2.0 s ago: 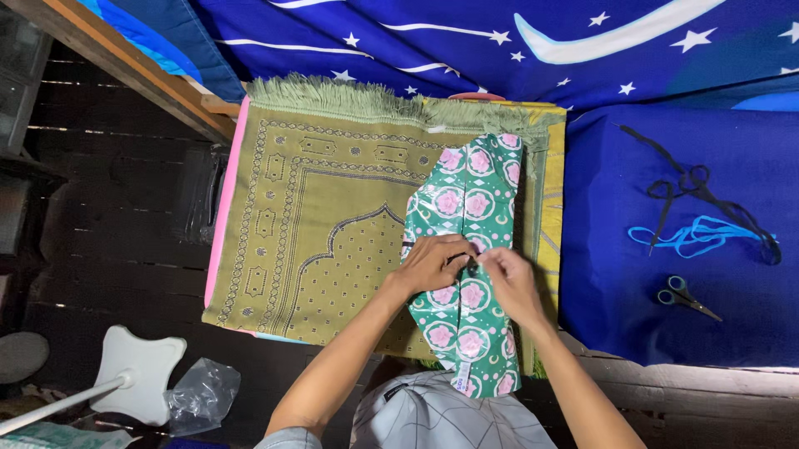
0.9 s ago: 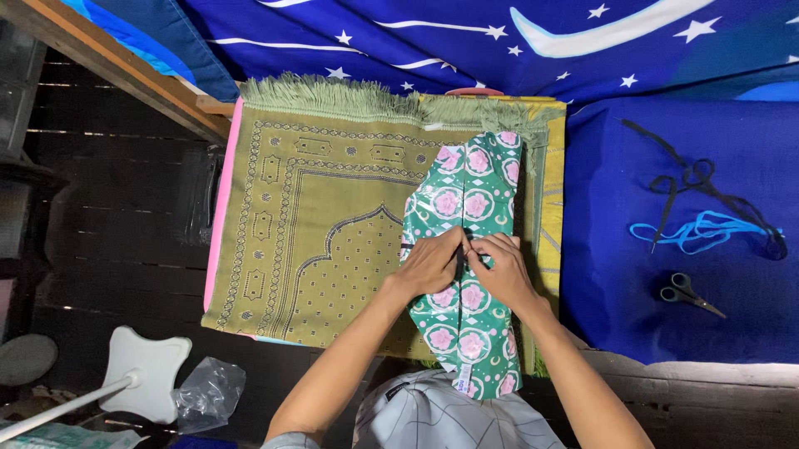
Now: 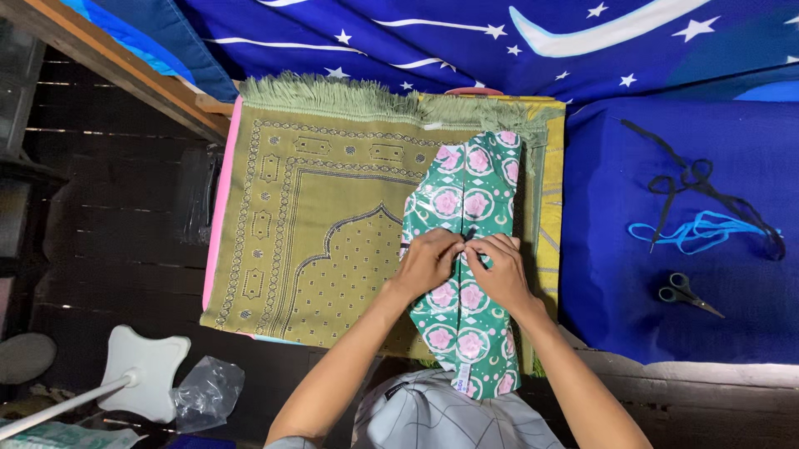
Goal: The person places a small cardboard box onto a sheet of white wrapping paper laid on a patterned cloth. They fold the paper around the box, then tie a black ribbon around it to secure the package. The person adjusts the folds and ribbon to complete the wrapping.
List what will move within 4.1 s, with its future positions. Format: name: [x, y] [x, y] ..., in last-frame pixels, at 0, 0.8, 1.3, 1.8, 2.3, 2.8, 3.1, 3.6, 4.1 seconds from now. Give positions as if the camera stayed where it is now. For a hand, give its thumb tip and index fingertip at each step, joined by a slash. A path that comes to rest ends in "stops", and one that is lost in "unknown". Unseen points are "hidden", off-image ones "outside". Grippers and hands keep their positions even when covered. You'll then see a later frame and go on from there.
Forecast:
left hand: [458, 246]/[460, 241] [461, 247]/[457, 245] [462, 248]/[459, 247] [460, 246]/[460, 244] [457, 249]/[457, 248] [453, 253]/[454, 244] [410, 239]/[405, 217] [446, 266]/[398, 216] [457, 276]/[397, 218]
right hand: [468, 251]/[471, 247] [470, 248]/[469, 243] [472, 252]/[475, 247] [470, 249]/[474, 246] [472, 254]/[472, 246] [479, 254]/[479, 244] [497, 249]/[519, 224] [474, 256]/[492, 231] [469, 261]/[507, 223]

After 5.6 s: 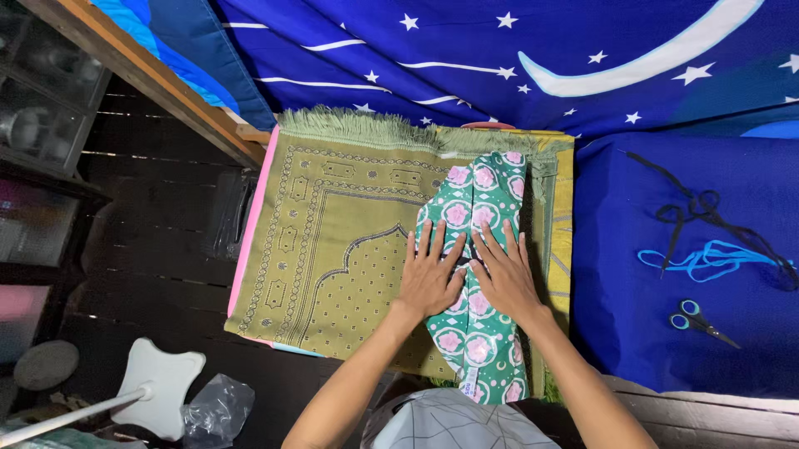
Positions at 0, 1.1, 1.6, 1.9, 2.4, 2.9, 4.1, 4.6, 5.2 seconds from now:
box wrapped in green floral paper: [472, 272] [471, 272] [471, 273] [473, 266] [474, 271] [476, 269] [493, 192] [508, 209] [473, 230]
black ribbon: [466, 261] [474, 260] [475, 264] [476, 265] [476, 258] [478, 255] [465, 268] [477, 286] hidden
left hand: [463, 269]/[463, 233] [413, 248]/[433, 250] [418, 247]/[437, 252] [421, 244]/[433, 241] [437, 254]/[438, 245] [445, 257]/[435, 239] [404, 255]/[399, 208] [420, 265]/[420, 221] [393, 260]/[403, 226]
right hand: [474, 264]/[476, 233] [524, 257]/[497, 259] [522, 253]/[492, 256] [530, 245]/[501, 241] [522, 241]/[493, 245] [517, 241]/[494, 245] [529, 253]/[519, 256] [539, 275]/[533, 266] [533, 272]/[525, 243]

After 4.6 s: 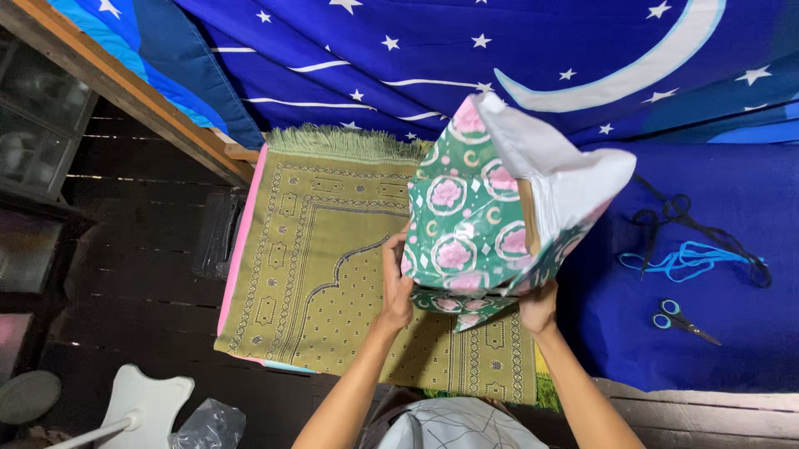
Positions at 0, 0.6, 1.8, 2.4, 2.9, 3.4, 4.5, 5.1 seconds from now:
box wrapped in green floral paper: [493, 218] [460, 240] [489, 253] [451, 275] [456, 275] [461, 265] [443, 270] [430, 269]
left hand: [409, 276]/[409, 233] [384, 272]/[393, 239] [416, 280]/[411, 243] [403, 291]/[384, 238] [424, 295]/[414, 243] [424, 281]/[415, 225] [418, 257]/[397, 223] [348, 251]/[370, 223]
right hand: [528, 282]/[521, 274] [521, 279]/[513, 251] [501, 302]/[504, 277] [517, 293]/[499, 267] [527, 291]/[503, 268] [531, 284]/[515, 252] [498, 292]/[486, 255] [506, 297]/[496, 259]

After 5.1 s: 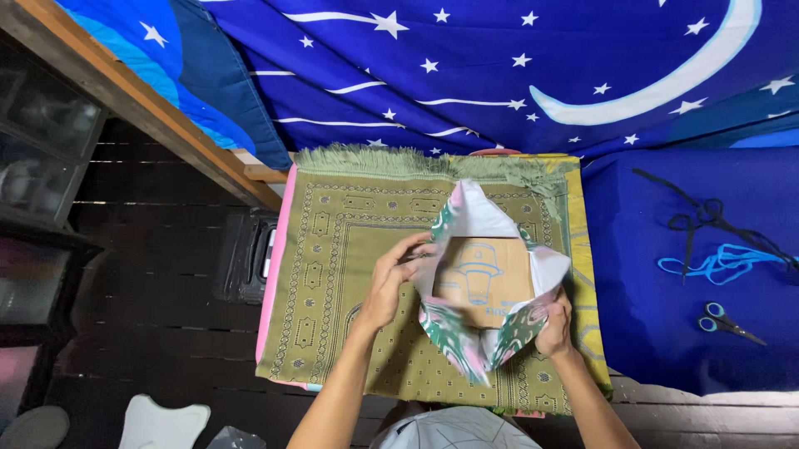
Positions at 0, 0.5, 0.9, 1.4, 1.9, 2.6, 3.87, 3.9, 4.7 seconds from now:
left hand: [410, 268]/[426, 238] [471, 320]/[481, 279] [476, 307]/[482, 269] [432, 239]/[428, 218] [455, 249]/[444, 241] [480, 312]/[485, 269] [483, 305]/[489, 267] [483, 305]/[488, 268] [465, 291]/[465, 253]
right hand: [559, 306]/[541, 268] [550, 303]/[534, 278] [555, 297]/[533, 275] [552, 295]/[535, 266] [550, 297]/[536, 260] [527, 316]/[529, 274] [529, 306]/[529, 249] [531, 306]/[527, 249] [484, 305]/[484, 259]

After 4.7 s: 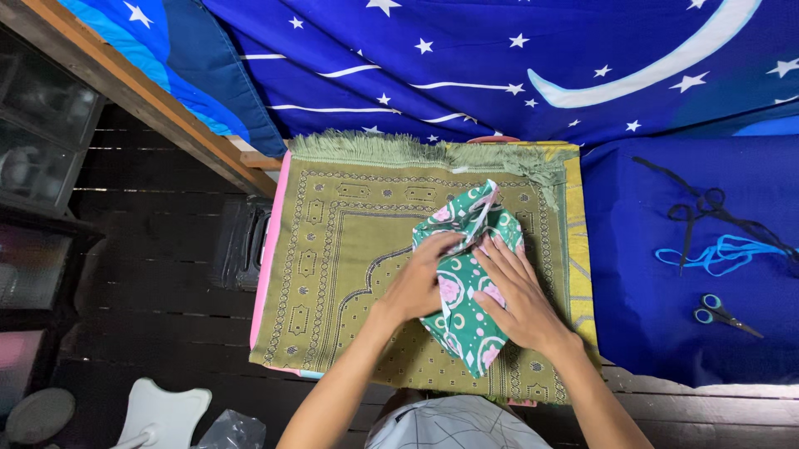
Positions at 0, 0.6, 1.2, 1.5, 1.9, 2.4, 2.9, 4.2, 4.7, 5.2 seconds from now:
left hand: [458, 281]/[459, 242] [445, 242]/[444, 233] [455, 243]/[449, 231] [465, 232]/[460, 221] [483, 222]/[483, 213] [462, 198]/[467, 180] [467, 216]/[472, 205] [452, 279]/[458, 267] [419, 316]/[463, 296] [414, 335]/[464, 292]
right hand: [477, 295]/[477, 249] [480, 290]/[473, 250] [468, 291]/[475, 250] [469, 291]/[480, 257] [468, 293]/[476, 251] [467, 295]/[473, 254] [469, 295]/[476, 258] [486, 286]/[477, 252] [512, 306]/[480, 296] [512, 326]/[473, 298]

